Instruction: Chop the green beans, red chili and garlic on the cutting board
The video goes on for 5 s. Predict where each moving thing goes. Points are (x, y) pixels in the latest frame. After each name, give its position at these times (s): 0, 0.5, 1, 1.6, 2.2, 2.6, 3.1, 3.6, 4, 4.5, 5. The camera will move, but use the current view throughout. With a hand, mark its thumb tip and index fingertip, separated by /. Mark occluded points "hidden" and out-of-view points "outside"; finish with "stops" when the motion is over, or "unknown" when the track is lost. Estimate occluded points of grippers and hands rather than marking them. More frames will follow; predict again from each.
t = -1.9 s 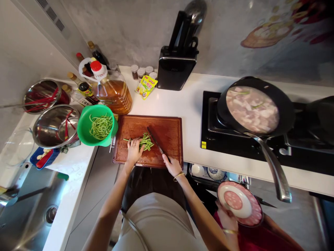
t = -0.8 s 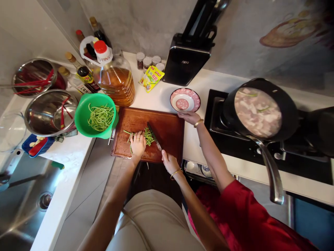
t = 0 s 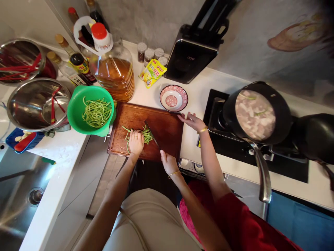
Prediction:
black cleaver: (152, 135) (151, 134) (153, 137) (151, 139) (150, 141) (150, 141) (149, 133) (147, 142) (145, 139) (145, 138) (144, 137)
left hand: (143, 136)/(143, 133) (143, 135)/(143, 134) (142, 136)/(142, 134) (142, 136)/(142, 134) (141, 136)/(141, 135) (141, 136)/(141, 135) (141, 135)/(140, 132) (138, 134)/(136, 131) (139, 135)/(137, 132) (137, 135)/(135, 129) (137, 134)/(136, 129)
right hand: (162, 151)/(159, 158) (159, 147)/(160, 157) (160, 151)/(159, 159) (157, 149)/(155, 154) (158, 154)/(159, 163) (157, 152)/(158, 161) (157, 150)/(155, 157) (154, 156)/(152, 161) (151, 152)/(151, 155) (155, 153)/(152, 161) (152, 150)/(151, 159)

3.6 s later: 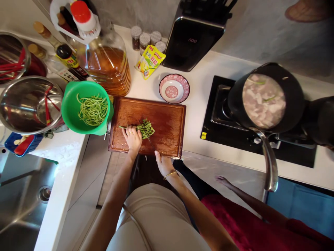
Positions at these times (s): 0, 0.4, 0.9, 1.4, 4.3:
black cleaver: (148, 138) (146, 135) (146, 134) (145, 132) hidden
left hand: (139, 130)/(136, 127) (139, 130)/(137, 127) (138, 130)/(135, 125) (137, 130)/(135, 125) (125, 137)/(124, 134)

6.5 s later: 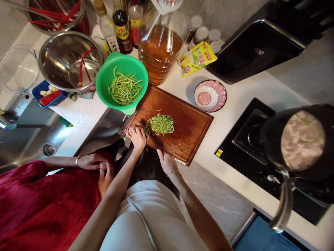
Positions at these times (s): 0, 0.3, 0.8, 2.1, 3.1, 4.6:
black cleaver: (149, 135) (149, 131) (176, 127) (171, 142) (157, 140) (150, 133)
left hand: (142, 130)/(140, 130) (143, 130)/(141, 130) (151, 127)/(153, 125) (149, 135)/(147, 134) (145, 138)/(143, 135) (77, 115)/(76, 108)
right hand: (158, 150)/(159, 152) (157, 144)/(156, 151) (182, 149)/(176, 159) (177, 156)/(174, 162) (166, 152)/(165, 156) (159, 147)/(159, 152)

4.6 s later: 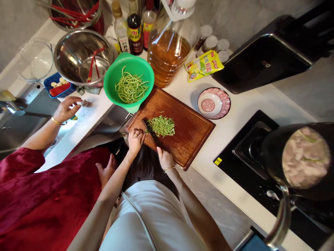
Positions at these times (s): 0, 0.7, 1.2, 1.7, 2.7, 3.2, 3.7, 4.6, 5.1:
black cleaver: (151, 133) (151, 137) (151, 136) (161, 139) (178, 143) (166, 144) (203, 137) (242, 116) (245, 128)
bunch of green beans: (161, 126) (161, 126) (161, 126) (161, 126) (171, 129) (173, 128) (212, 121) (225, 102) (222, 107)
left hand: (83, 107)/(83, 101) (135, 118)/(135, 117) (142, 134)/(142, 132) (149, 133)/(149, 129) (157, 97)/(160, 96) (154, 96)/(157, 96) (219, 122)/(222, 116) (239, 109)/(244, 105) (224, 101)/(231, 101)

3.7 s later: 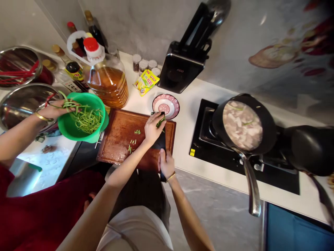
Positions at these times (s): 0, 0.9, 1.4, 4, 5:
black cleaver: (160, 137) (180, 110) (185, 119) hidden (153, 139)
bunch of green beans: (159, 122) (164, 104) (163, 109) stops
left hand: (164, 121)/(165, 116) (178, 105)/(181, 101) (167, 102)/(172, 100) (155, 124)/(158, 121) (113, 131)/(114, 133)
right hand: (162, 149)/(161, 155) (183, 122)/(183, 128) (188, 134)/(187, 140) unknown

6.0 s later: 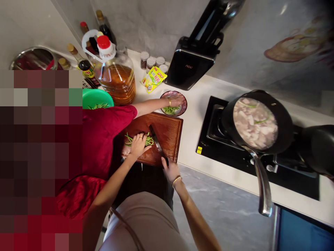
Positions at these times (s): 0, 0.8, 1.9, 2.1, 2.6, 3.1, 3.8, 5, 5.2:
black cleaver: (156, 141) (169, 146) (157, 140) (158, 142) (154, 140) (155, 144) (150, 143) (150, 142) (149, 145)
left hand: (151, 145)/(147, 135) (143, 142)/(143, 138) (104, 153)/(110, 152) (135, 145)/(135, 142) (146, 143)/(145, 143) (145, 143)/(145, 142) (144, 143)/(144, 144) (143, 142)/(142, 141) (145, 143)/(143, 141)
right hand: (163, 158)/(163, 157) (174, 165)/(173, 167) (165, 158)/(166, 161) (165, 158)/(167, 163) (164, 154)/(167, 156) (166, 160)/(168, 164) (162, 157)/(166, 159) (159, 158)/(161, 162) (158, 161)/(161, 165)

